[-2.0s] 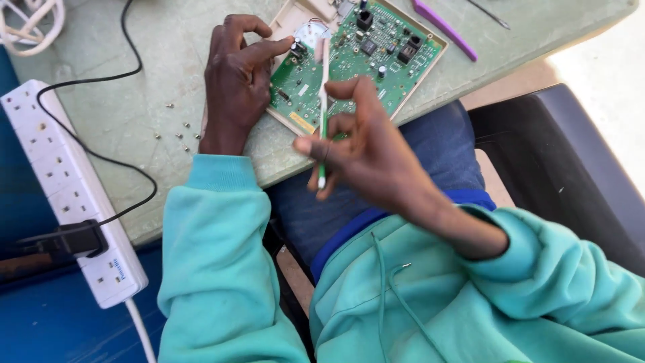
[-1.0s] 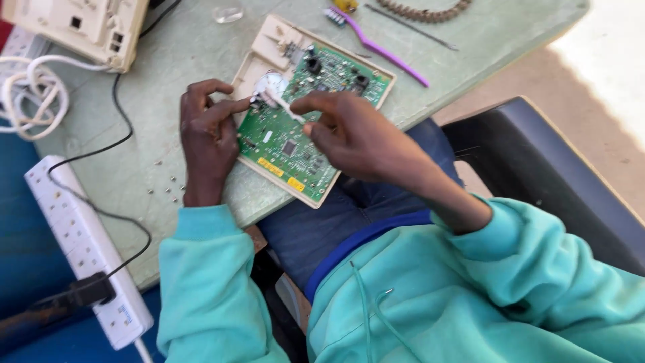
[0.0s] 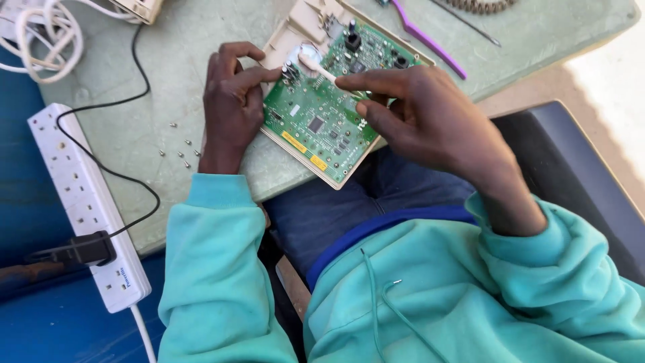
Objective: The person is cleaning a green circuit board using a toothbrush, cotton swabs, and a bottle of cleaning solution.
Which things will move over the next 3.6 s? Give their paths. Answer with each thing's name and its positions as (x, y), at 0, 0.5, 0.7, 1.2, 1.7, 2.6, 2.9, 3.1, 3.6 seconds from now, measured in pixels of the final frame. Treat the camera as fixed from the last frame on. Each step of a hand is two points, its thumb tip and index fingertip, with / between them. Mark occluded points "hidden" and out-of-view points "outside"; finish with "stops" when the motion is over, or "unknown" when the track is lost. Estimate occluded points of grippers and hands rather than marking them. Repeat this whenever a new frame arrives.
white and green toothbrush: (350, 88) (334, 86) (360, 92) (339, 103) (325, 98) (314, 95) (344, 95) (314, 94) (320, 114)
right hand: (358, 107)/(330, 89) (341, 103)/(322, 78) (365, 113)/(340, 88) (353, 122)/(326, 98) (340, 113)/(315, 95) (320, 105)/(305, 91) (351, 110)/(332, 101) (319, 103)/(307, 90) (322, 119)/(312, 111)

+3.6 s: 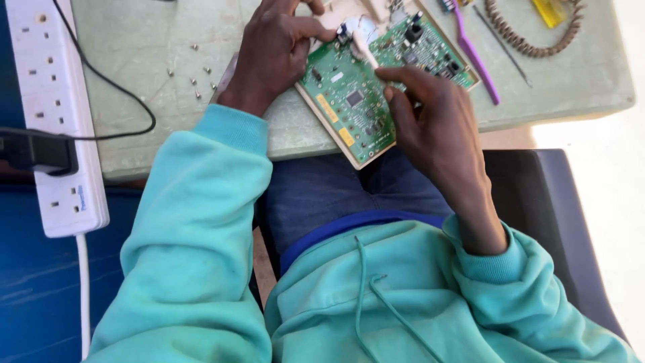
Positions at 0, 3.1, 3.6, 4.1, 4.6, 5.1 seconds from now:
white and green toothbrush: (383, 78) (414, 65) (400, 97) (373, 98) (361, 92) (365, 116)
green circuit board in beige case: (377, 69) (380, 64) (389, 66) (395, 68) (397, 60) (387, 64)
left hand: (304, 33)/(334, 31) (328, 15)/(314, 22) (331, 91)/(323, 81) (367, 141)/(344, 107) (368, 140)/(346, 104) (363, 150)/(340, 105)
right hand: (386, 82)/(374, 72) (419, 87)/(417, 90) (413, 109)/(395, 84) (381, 105)/(366, 89) (373, 104)/(356, 84) (377, 127)/(357, 107)

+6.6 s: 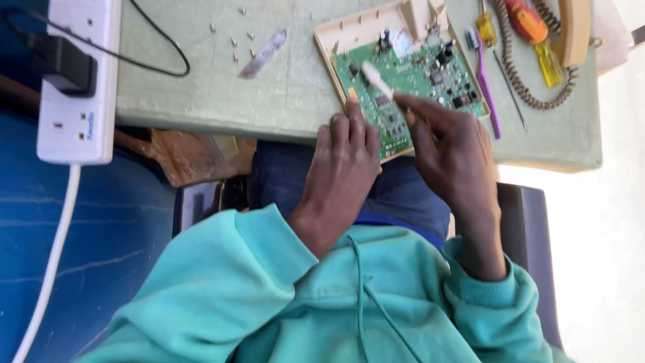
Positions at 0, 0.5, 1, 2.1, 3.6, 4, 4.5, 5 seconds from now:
white and green toothbrush: (399, 104) (403, 114) (441, 90) (452, 107) (417, 129) (394, 140) (424, 175) (429, 145)
left hand: (376, 165)/(361, 116) (377, 169)/(364, 118) (378, 170)/(361, 121) (377, 163)/(364, 114) (335, 133)/(347, 106) (330, 122)/(348, 85) (329, 121)/(346, 92) (338, 127)/(349, 93)
right hand: (412, 116)/(392, 99) (411, 129)/(397, 107) (460, 87)/(438, 70) (449, 118)/(446, 101) (418, 139)/(411, 124) (395, 150)/(387, 131) (432, 189)/(417, 165) (434, 152)/(422, 142)

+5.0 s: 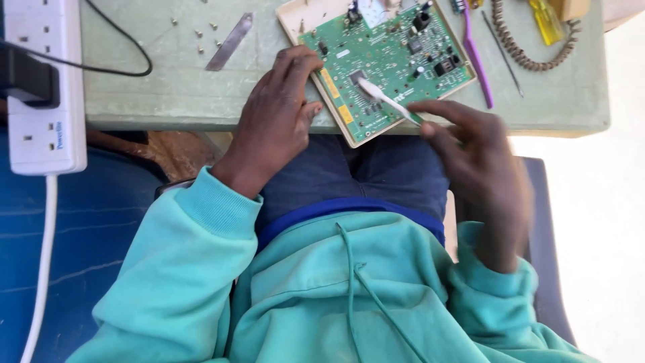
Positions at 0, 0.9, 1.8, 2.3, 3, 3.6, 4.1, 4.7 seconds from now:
white and green toothbrush: (412, 117) (397, 129) (452, 149) (552, 67) (451, 88) outside outside outside
green circuit board in beige case: (379, 58) (380, 54) (379, 54) (385, 42) (355, 45) (350, 36) (346, 20) (347, 46)
left hand: (318, 108)/(323, 69) (317, 105)/(323, 66) (319, 108)/(325, 67) (327, 106)/(327, 58) (288, 94)/(256, 61) (376, 119)/(364, 86) (382, 99)/(366, 63) (390, 103)/(371, 86)
right hand: (417, 124)/(406, 115) (410, 144)/(392, 125) (474, 158)/(450, 141) (563, 78)/(535, 92) (470, 99)/(442, 113) (533, 11)/outside outside outside

